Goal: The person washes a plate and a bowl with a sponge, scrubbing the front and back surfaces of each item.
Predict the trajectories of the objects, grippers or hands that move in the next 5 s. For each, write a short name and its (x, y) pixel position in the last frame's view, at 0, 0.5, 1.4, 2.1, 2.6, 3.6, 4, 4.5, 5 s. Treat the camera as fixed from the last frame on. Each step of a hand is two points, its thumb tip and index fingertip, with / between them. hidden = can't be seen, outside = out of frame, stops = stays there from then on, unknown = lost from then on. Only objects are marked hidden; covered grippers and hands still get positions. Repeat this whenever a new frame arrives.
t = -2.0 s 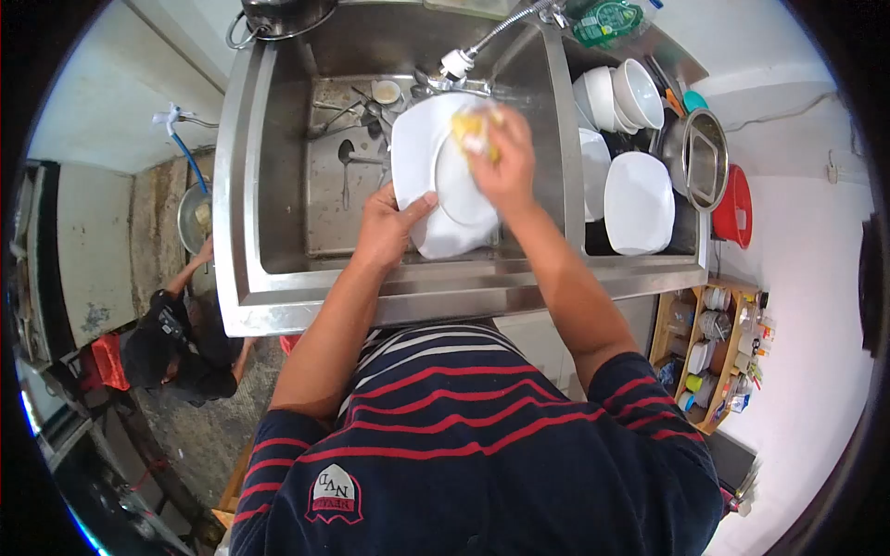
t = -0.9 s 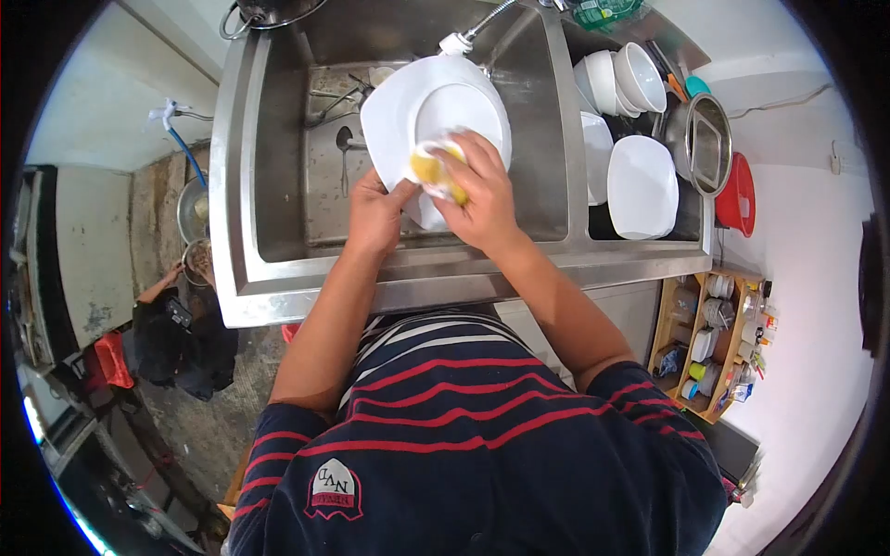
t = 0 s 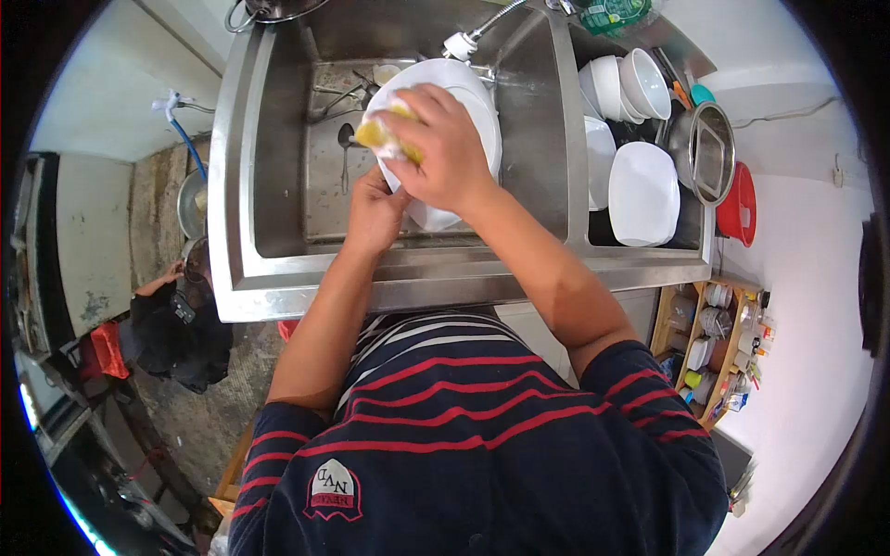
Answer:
yellow sponge: (388, 133) (410, 176) (437, 73) (486, 73) (501, 159) (555, 87) (475, 96) (491, 154) (549, 119)
white rounded-square plate: (435, 142) (416, 122) (445, 155) (456, 148) (419, 125) (479, 145) (464, 173) (415, 203) (433, 159)
left hand: (420, 176)/(418, 158) (389, 168)/(385, 135) (430, 191)/(432, 170) (432, 186)/(432, 161) (390, 152)/(385, 134) (432, 185)/(433, 163) (423, 172)/(424, 154) (421, 173)/(418, 146) (382, 180)/(381, 153)
right hand: (392, 152)/(381, 118) (418, 197)/(408, 163) (441, 80)/(448, 60) (488, 60)/(492, 58) (508, 146)/(504, 139) (554, 68)/(549, 64) (469, 93)/(460, 71) (474, 177)/(471, 153) (521, 118)/(516, 97)

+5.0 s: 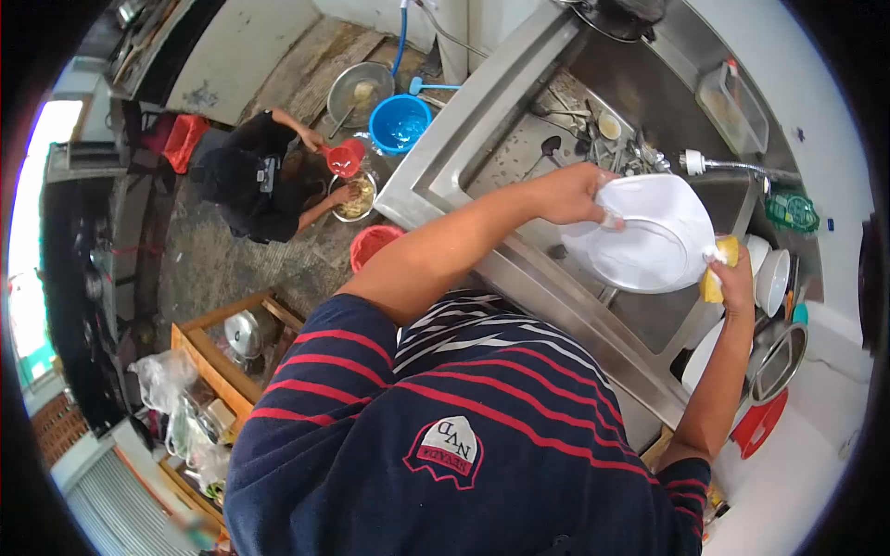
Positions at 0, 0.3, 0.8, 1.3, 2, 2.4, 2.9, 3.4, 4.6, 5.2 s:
yellow sponge: (720, 267) (704, 251) (670, 258) (622, 256) (646, 209) (595, 252) (592, 217) (651, 189) (634, 194) (602, 167)
white rounded-square plate: (642, 234) (616, 247) (599, 195) (570, 194) (579, 218) (578, 200) (586, 208) (581, 224) (570, 226) (572, 217)
left hand: (619, 224)/(623, 202) (615, 237)/(626, 217) (603, 193)/(562, 127) (576, 194)/(574, 165) (589, 179)/(599, 177) (568, 165)/(583, 166) (579, 169)/(594, 168) (595, 182)/(606, 187) (584, 187)/(586, 177) (579, 183)/(579, 174)
right hand: (706, 252)/(711, 235) (687, 239)/(691, 216) (649, 251)/(658, 230) (602, 258)/(611, 232) (641, 219)/(662, 196) (595, 271)/(604, 234) (587, 232)/(600, 194) (640, 200)/(661, 176) (633, 206)/(645, 180) (601, 182)/(607, 152)

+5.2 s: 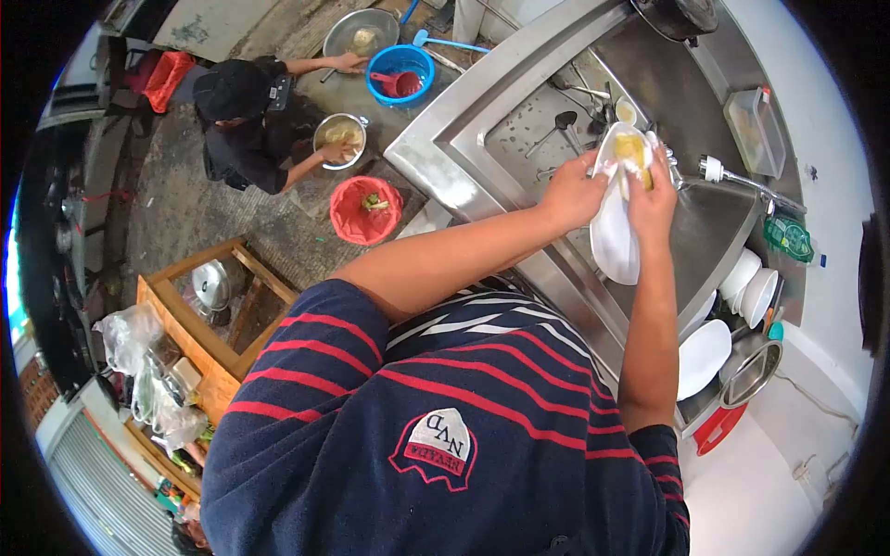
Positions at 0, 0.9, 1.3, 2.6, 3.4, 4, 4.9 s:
yellow sponge: (633, 154) (656, 176) (610, 228) (669, 262) (707, 388) (699, 412) (670, 261)
white rounded-square plate: (620, 203) (627, 209) (631, 185) (528, 152) (533, 131) stops
white rounded-square plate: (702, 357) (702, 357) (702, 357) (702, 357) (702, 357) (706, 360) (670, 238)
left hand: (609, 166)/(607, 156) (626, 180)/(624, 165) (607, 150)/(606, 149) (538, 122)/(531, 116) (724, 333)/(734, 321) (721, 323)/(720, 318) (621, 219)/(639, 186)
right hand: (628, 169)/(640, 141) (649, 187)/(667, 173) (606, 241)/(619, 210) (671, 264)/(679, 257) (708, 398)/(714, 379) (703, 421)/(708, 408) (661, 281)/(678, 263)

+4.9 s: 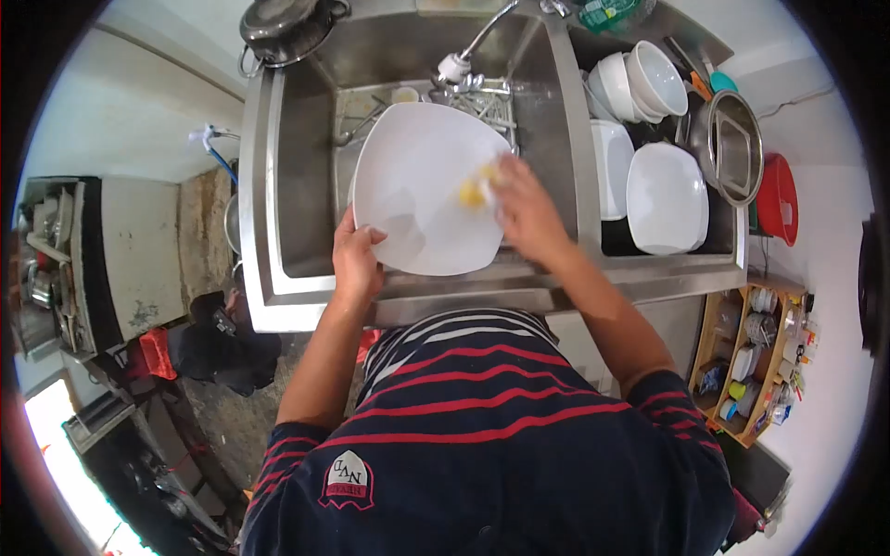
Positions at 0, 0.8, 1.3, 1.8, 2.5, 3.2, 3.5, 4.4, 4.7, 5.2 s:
yellow sponge: (481, 188) (432, 184) (458, 148) (444, 169) (390, 126) (451, 235) (439, 168) (382, 128) (451, 173) (380, 179)
white rounded-square plate: (432, 188) (403, 188) (424, 204) (415, 189) (420, 182) (401, 189) (403, 189) (407, 189) (398, 197) (413, 191)
left hand: (377, 230)/(375, 187) (353, 223)/(355, 190) (362, 202)/(372, 188) (344, 194)/(360, 181) (344, 191)/(365, 181) (333, 193)/(342, 184) (346, 192)/(357, 186) (342, 193)/(353, 183) (332, 198)/(341, 185) (339, 195)/(357, 180)
right hand: (495, 209)/(490, 179) (451, 180)/(458, 157) (457, 170)/(459, 124) (455, 187)/(444, 146) (394, 147)/(396, 102) (463, 261)/(445, 234) (440, 190)/(439, 158) (392, 140)/(383, 105) (460, 189)/(454, 155) (394, 196)/(383, 161)

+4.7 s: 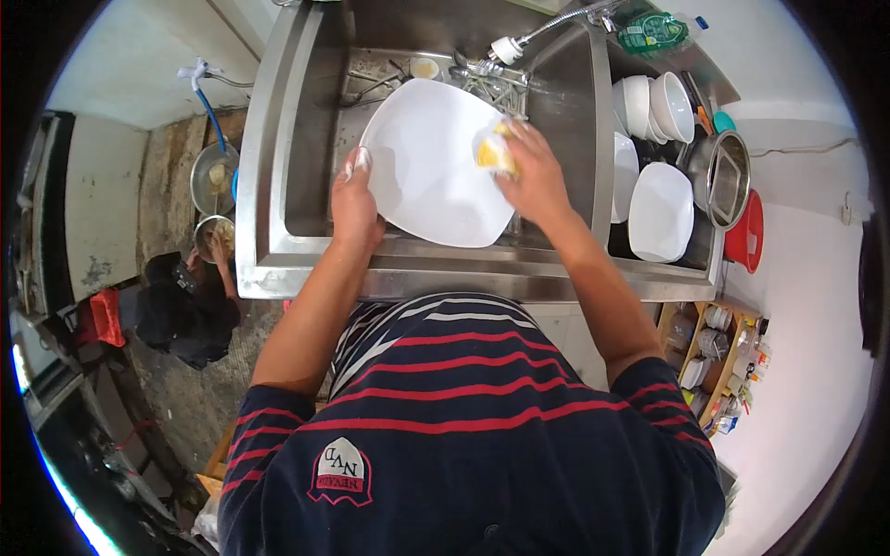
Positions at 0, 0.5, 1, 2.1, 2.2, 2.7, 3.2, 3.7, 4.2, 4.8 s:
yellow sponge: (495, 150) (427, 139) (424, 217) (509, 62) (451, 88) (480, 162) (452, 172) (441, 98) (519, 91) (488, 161)
white rounded-square plate: (439, 163) (457, 160) (439, 152) (465, 149) (467, 146) (443, 141) (448, 135) (465, 152) (453, 133) (446, 119)
left hand: (365, 150)/(371, 139) (375, 148)/(393, 137) (345, 140)/(367, 141) (433, 160)/(430, 142) (430, 158)/(426, 139) (408, 149)/(402, 133) (395, 154)/(393, 131) (422, 176)/(418, 145) (405, 152)/(403, 126) (393, 140)/(387, 120)
right hand: (499, 168)/(503, 134) (437, 161)/(436, 122) (432, 235)/(419, 199) (501, 72)/(530, 43) (445, 120)/(460, 84) (479, 179)/(498, 149) (450, 193)/(451, 154) (440, 121)/(444, 82) (512, 100)/(524, 73) (483, 182)/(492, 146)

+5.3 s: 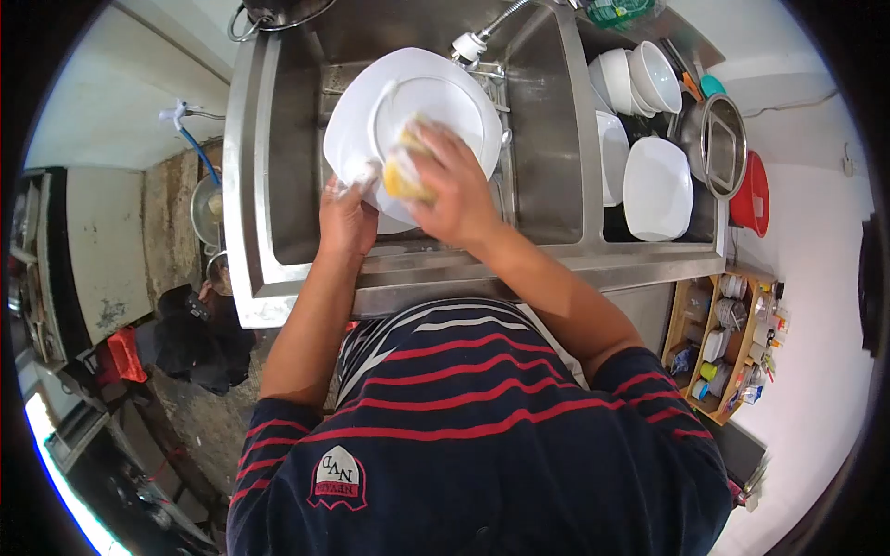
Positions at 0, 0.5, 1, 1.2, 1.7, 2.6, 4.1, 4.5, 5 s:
yellow sponge: (406, 165) (472, 88) (392, 112) (474, 79) (522, 130) (469, 146) (539, 143) (676, 187) (706, 242)
white rounded-square plate: (413, 133) (432, 150) (437, 150) (428, 148) (423, 131) (394, 142) (403, 179) (502, 167) (502, 167)
left hand: (371, 169)/(365, 145) (392, 179)/(390, 152) (393, 186)/(390, 157) (389, 186)/(385, 154) (366, 192)/(372, 158) (358, 167)/(364, 153) (371, 210)/(386, 183) (611, 158)/(614, 145) (632, 154)/(620, 138)
right hand: (414, 188)/(406, 146) (465, 104)/(476, 68) (397, 147)/(382, 107) (466, 87)/(471, 60) (530, 111)/(513, 104) (461, 161)/(474, 126) (533, 147)/(547, 127) (693, 190)/(680, 164) (722, 246)/(711, 221)

